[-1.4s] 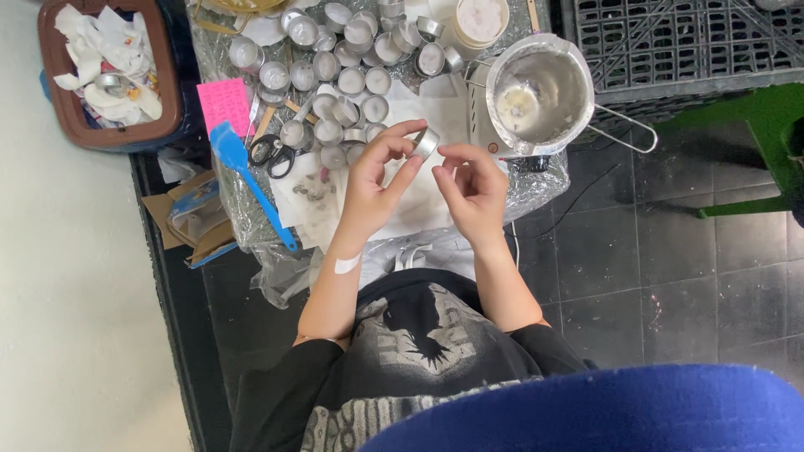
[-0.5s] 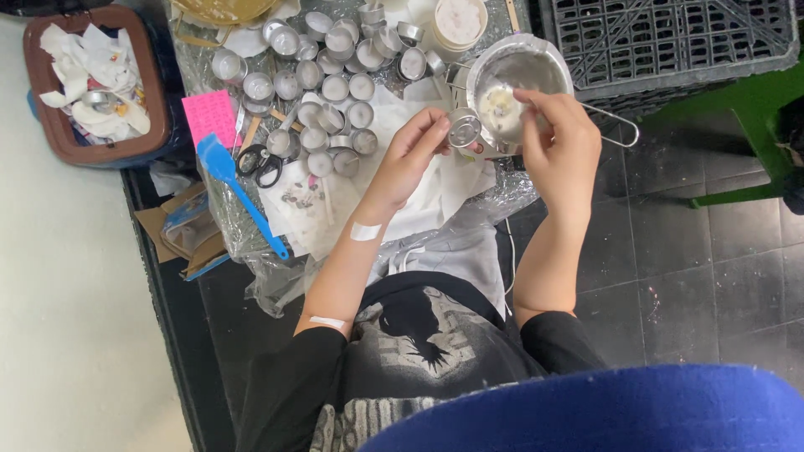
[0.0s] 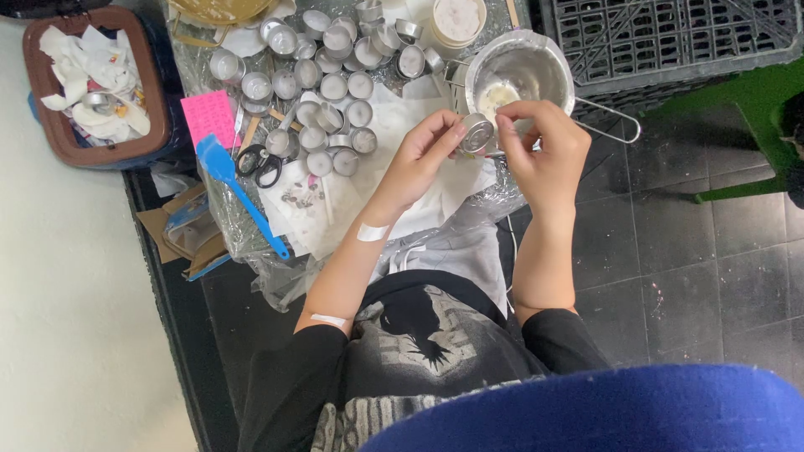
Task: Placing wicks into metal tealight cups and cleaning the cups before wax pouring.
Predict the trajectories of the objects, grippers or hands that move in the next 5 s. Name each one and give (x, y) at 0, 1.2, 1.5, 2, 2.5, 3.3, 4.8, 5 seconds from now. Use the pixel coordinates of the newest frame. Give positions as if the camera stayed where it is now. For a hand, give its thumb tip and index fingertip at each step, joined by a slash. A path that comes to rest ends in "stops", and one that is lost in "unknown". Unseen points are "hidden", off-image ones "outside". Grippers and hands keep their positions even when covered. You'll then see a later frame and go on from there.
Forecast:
metal tealight cup: (474, 133) (473, 134) (516, 106) (532, 102) (521, 109) (505, 127) (316, 153) (316, 153)
metal tealight cup: hidden hidden hidden hidden hidden hidden (378, 115) (380, 145)
left hand: (460, 131)/(471, 134) (470, 157)/(457, 152) (508, 129)/(504, 120) (513, 123)/(514, 86) (515, 137)/(512, 80) (501, 150)/(503, 95) (345, 159)/(324, 136) (384, 171)/(356, 123)
right hand: (499, 116)/(503, 111) (533, 116)/(530, 109) (551, 104)/(539, 88) (535, 122)/(547, 101) (522, 135)/(535, 119) (512, 148)/(536, 123) (391, 122)/(393, 115) (401, 160)/(399, 151)

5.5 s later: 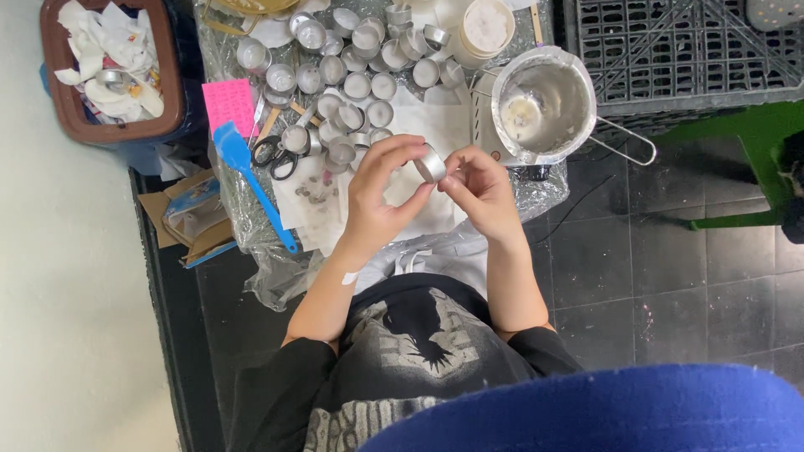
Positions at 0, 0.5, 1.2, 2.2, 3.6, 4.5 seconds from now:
metal tealight cup: (430, 163) (448, 166) (460, 155) (468, 176) (510, 175) (441, 155)
left hand: (432, 184)/(419, 149) (444, 188)/(431, 134) (465, 180)/(454, 133) (464, 197)/(464, 150) (543, 117)/(540, 94) (425, 153)/(458, 142)
right hand: (445, 181)/(448, 170) (467, 171)/(462, 176) (516, 139)/(524, 131) (491, 170)/(498, 169) (514, 191)/(531, 172) (500, 168)/(499, 160)

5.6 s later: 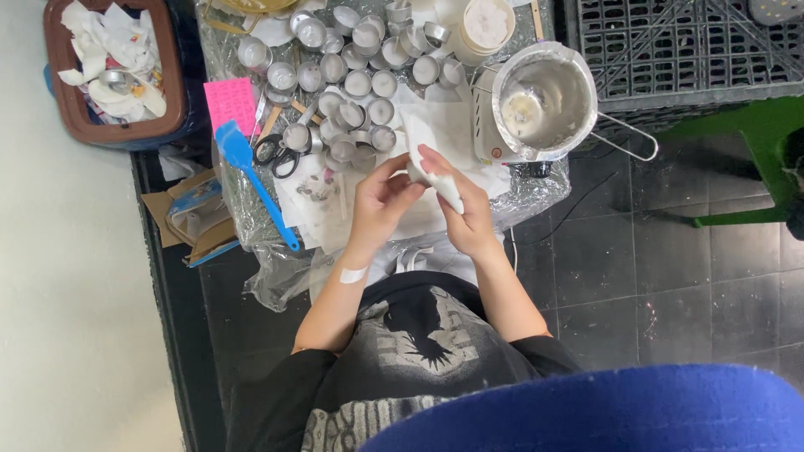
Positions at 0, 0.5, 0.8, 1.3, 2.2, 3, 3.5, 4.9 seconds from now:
metal tealight cup: (418, 173) (418, 173) (418, 176) (420, 182) (379, 152) hidden hidden hidden
metal tealight cup: (452, 72) (452, 72) (452, 72) (452, 72) (452, 72) (450, 76) (405, 153) (418, 153)
folded white paper towel: (430, 157) (441, 160) (421, 167) (427, 164) (425, 175) (436, 173) (436, 173) hidden
left hand: (420, 191)/(412, 157) (407, 186)/(408, 154) (420, 205)/(419, 167) (420, 195)/(423, 170) (388, 178)/(394, 148) (440, 93)/(444, 83) (388, 159)/(403, 142) (402, 159)/(424, 125)
right hand: (443, 194)/(425, 162) (443, 189)/(436, 156) (428, 201)/(413, 178) (434, 189)/(428, 169) (435, 181)/(443, 161) (424, 200)/(434, 182) (451, 178)/(442, 163) (450, 167)/(451, 162)

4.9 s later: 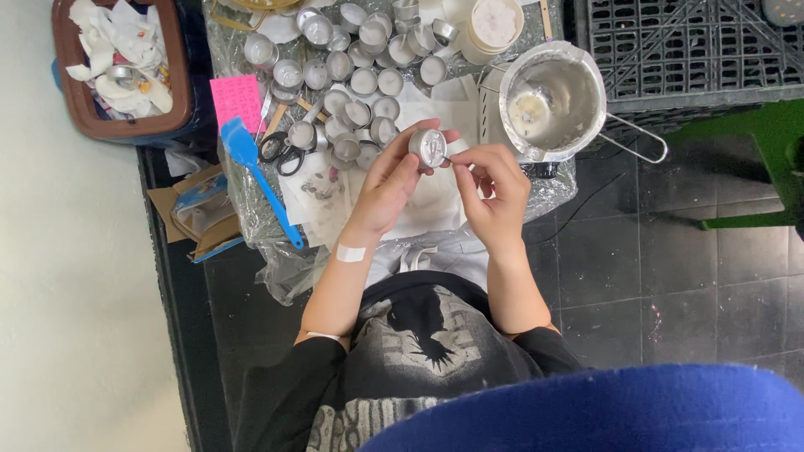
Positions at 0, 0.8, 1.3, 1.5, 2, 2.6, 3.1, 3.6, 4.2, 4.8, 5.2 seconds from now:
metal tealight cup: (428, 147) (429, 160) (431, 158) (431, 158) (436, 158) (440, 159) (445, 160) (441, 161) stops
thin metal pick tool: (460, 164) (456, 181) (455, 181) (459, 179) (457, 181) (455, 188) stops
left hand: (410, 154)/(433, 120) (410, 164)/(439, 141) (412, 161)/(440, 139) (412, 161)/(440, 139) (416, 168)/(443, 140) (413, 160)/(446, 140) (421, 164)/(451, 140) (416, 168)/(447, 140) stops
right hand: (458, 163)/(459, 158) (445, 181)/(445, 174) (444, 181)/(443, 176) (449, 178)/(449, 172) (446, 178)/(444, 171) (444, 185)/(447, 179) (455, 180)/(455, 173) (445, 180)/(448, 175) (451, 178)/(451, 173) (452, 181)/(452, 174) (446, 183)/(446, 176)

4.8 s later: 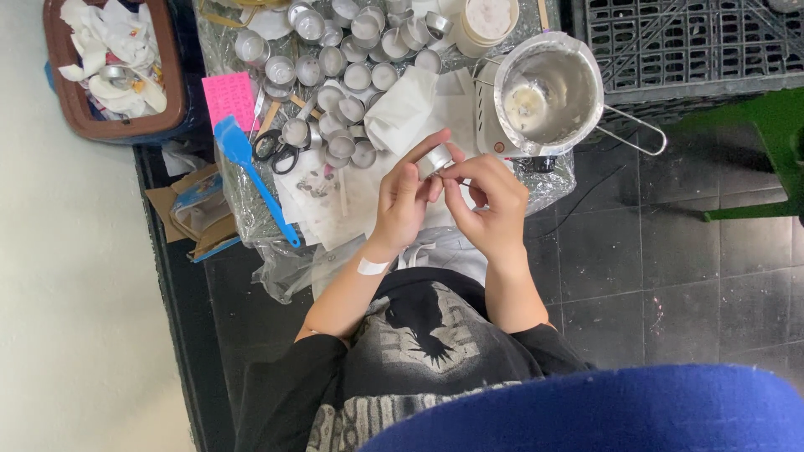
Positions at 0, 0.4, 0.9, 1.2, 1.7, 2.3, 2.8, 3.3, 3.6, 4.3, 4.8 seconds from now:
metal tealight cup: (435, 161) (433, 163) (432, 165) (435, 165) (432, 166) (413, 169) (399, 193) (393, 200) (398, 199) (467, 142) (501, 122)
thin metal pick tool: (460, 182) (456, 184) (448, 191) (461, 188) (453, 187) (528, 134) (588, 92) (495, 162) (440, 204) (521, 152) (580, 115)
left hand: (407, 165)/(443, 135) (410, 167)/(443, 139) (402, 168)/(442, 143) (408, 170)/(446, 141) (408, 172)/(440, 142) (381, 168)/(417, 133) (374, 188)/(407, 175) (401, 220)/(401, 168) (407, 216)/(407, 180) (481, 152)/(479, 148) (511, 130)/(508, 127)
right hand: (448, 178)/(448, 171) (442, 180)/(442, 173) (437, 191)/(438, 185) (449, 182)/(450, 175) (440, 182)/(440, 177) (534, 139)/(537, 137) (557, 119)/(577, 134) (547, 124)/(549, 117) (458, 197)/(458, 186) (540, 143)/(545, 139) (569, 110)/(581, 114)

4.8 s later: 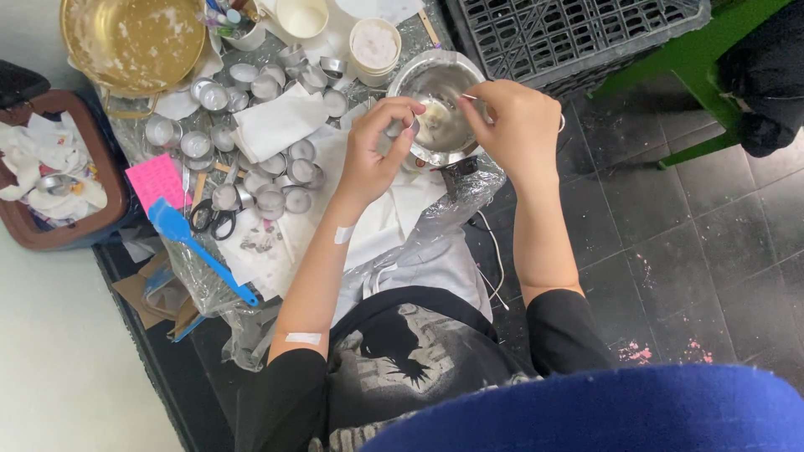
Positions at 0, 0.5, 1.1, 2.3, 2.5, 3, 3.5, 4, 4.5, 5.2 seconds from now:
metal tealight cup: (400, 126) (413, 128) (412, 127) (317, 173) (240, 193) (239, 190) hidden hidden hidden hidden
metal tealight cup: hidden hidden hidden hidden hidden hidden hidden (305, 81) (312, 136) (380, 148)
folded white paper towel: (280, 122) (280, 122) (280, 122) (280, 122) (280, 122) (262, 116) (318, 147) (342, 194) stops
thin metal pick tool: (472, 98) (430, 130) hidden (431, 157) (361, 169) hidden hidden hidden hidden hidden
left hand: (411, 130)/(408, 128) (413, 141)/(410, 132) (414, 139)/(411, 130) (340, 183)/(310, 160) (261, 192)/(230, 184) (263, 193)/(239, 187) (275, 187)/(259, 175) (324, 107)/(306, 82) (315, 156)/(314, 152) (356, 153)/(364, 146)
right hand: (461, 97)/(473, 97) (434, 136)/(437, 130) (430, 133)/(432, 129) (448, 142)/(437, 150) (355, 181)/(367, 183) (294, 109)/(304, 88) (361, 201)/(358, 193) (354, 215)/(375, 212) (364, 178)/(363, 181) (400, 161)/(398, 140)

